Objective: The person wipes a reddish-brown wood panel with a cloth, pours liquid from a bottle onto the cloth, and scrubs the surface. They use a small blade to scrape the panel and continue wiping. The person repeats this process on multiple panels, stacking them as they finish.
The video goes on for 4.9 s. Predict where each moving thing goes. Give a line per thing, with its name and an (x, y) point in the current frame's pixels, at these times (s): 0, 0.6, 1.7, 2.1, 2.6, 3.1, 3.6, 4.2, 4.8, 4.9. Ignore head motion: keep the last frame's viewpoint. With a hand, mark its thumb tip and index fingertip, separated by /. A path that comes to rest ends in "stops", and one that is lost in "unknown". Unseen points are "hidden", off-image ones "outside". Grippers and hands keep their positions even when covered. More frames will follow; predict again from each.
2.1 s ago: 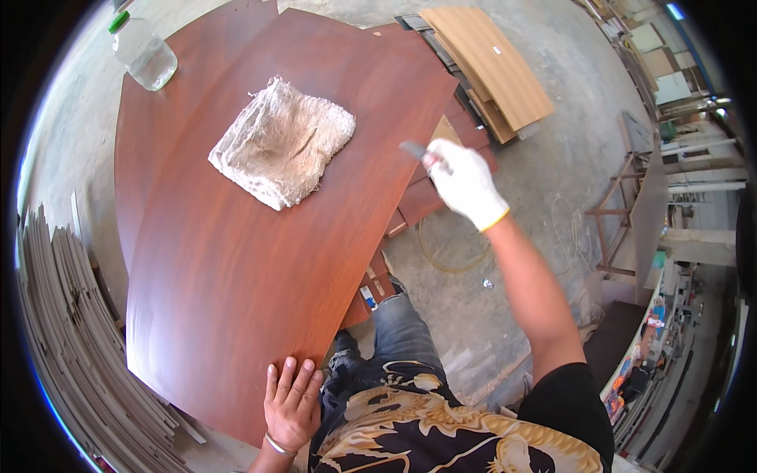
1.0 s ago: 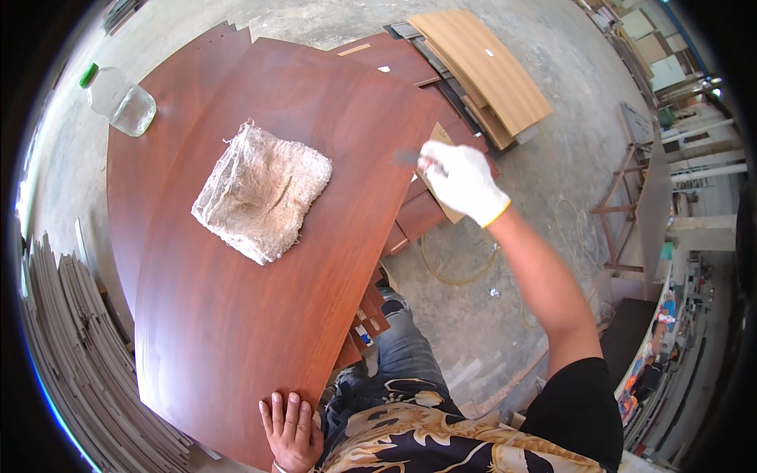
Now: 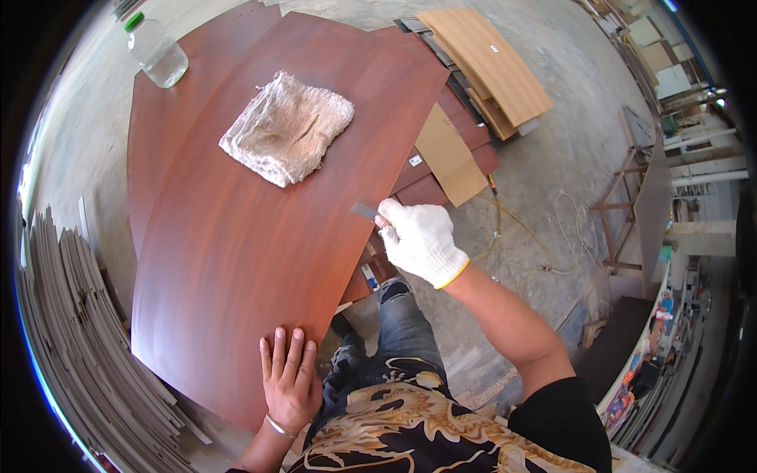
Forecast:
large reddish-brown wood panel: (274, 201) (259, 231) (247, 280) (239, 293) (236, 303) (232, 316) (233, 314) (234, 323) stops
small metal scraper blade: (367, 213) (322, 309) (307, 358) (309, 355) (301, 385) (295, 403) (290, 420) (311, 437) (294, 419) (296, 423)
left hand: (303, 373)/(309, 343) (315, 378)/(326, 364) (197, 378)/(201, 367) (198, 377)/(201, 361) (198, 376)/(202, 360) (201, 375)/(206, 359) (200, 373)/(207, 355) (200, 380)/(210, 360) (207, 377)/(226, 383) (206, 376)/(227, 382)
right hand: (384, 221)/(390, 220) (342, 319)/(346, 317) (320, 364)/(326, 364) (320, 362)/(327, 363) (313, 392)/(313, 392) (307, 410)/(312, 410) (300, 424)/(306, 424) (322, 438)/(327, 435) (306, 427)/(314, 426) (306, 427)/(314, 426)

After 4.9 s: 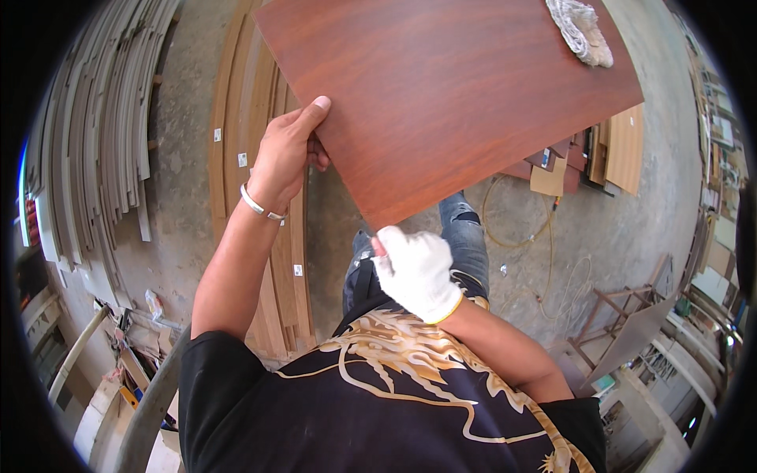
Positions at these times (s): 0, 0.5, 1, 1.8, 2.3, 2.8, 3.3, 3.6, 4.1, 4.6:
large reddish-brown wood panel: (447, 78) (445, 80) (449, 76) (469, 54) (490, 71) (526, 79) (509, 68) (504, 71) (498, 63) (482, 44)
small metal scraper blade: (368, 232) (410, 241) (364, 266) (472, 227) (614, 197) (623, 169) (600, 174) (625, 118) (623, 97) (596, 131)
left hand: (324, 97)/(334, 126) (322, 103)/(334, 131) (361, 194)/(361, 169) (271, 38)/(281, 42) outside outside outside outside outside outside
right hand: (376, 244)/(390, 248) (419, 253)/(428, 252) (376, 272)/(386, 270) (476, 226)/(479, 231) (613, 200)/(606, 200) (624, 173)/(617, 172) (605, 177)/(593, 179) (629, 119)/(619, 117) (625, 100)/(619, 100) (601, 140)/(598, 136)

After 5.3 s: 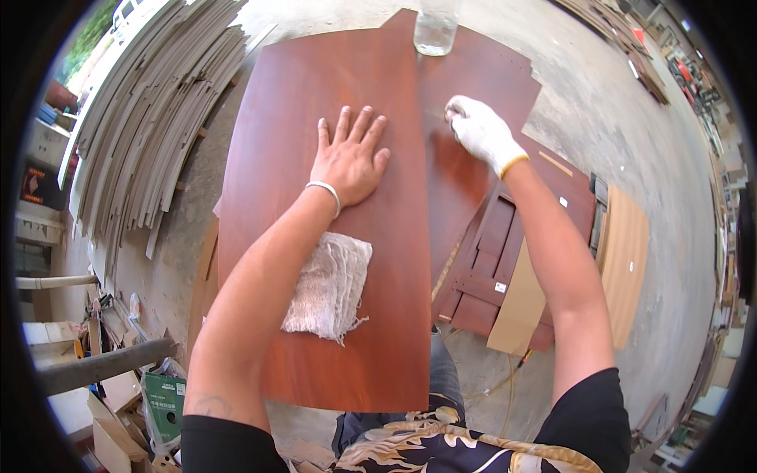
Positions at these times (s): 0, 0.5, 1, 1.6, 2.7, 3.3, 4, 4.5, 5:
small metal scraper blade: (448, 116) (412, 79) (417, 138) (414, 71) (418, 85) (418, 114) (420, 140) (419, 129) (421, 183)
right hand: (450, 117)/(448, 118) (423, 76)/(421, 77) (433, 131)/(430, 131) (426, 71)/(423, 71) (429, 81)/(426, 81) (433, 111)/(428, 110) (435, 138)/(432, 138) (433, 128)/(431, 127) (436, 174)/(437, 172)

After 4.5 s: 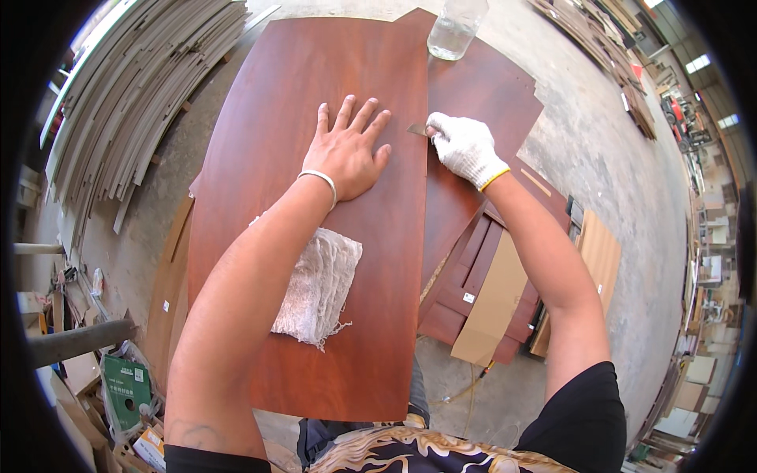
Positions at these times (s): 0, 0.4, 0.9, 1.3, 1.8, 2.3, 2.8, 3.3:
small metal scraper blade: (419, 130) (415, 185) (417, 102) (415, 103) (426, 121) (420, 126) (416, 184) (412, 204)
right hand: (434, 131)/(432, 130) (432, 178)/(432, 176) (433, 100)/(431, 102) (431, 103)/(429, 104) (436, 120)/(431, 119) (433, 125)/(431, 126) (428, 178)/(431, 179) (427, 201)/(429, 201)

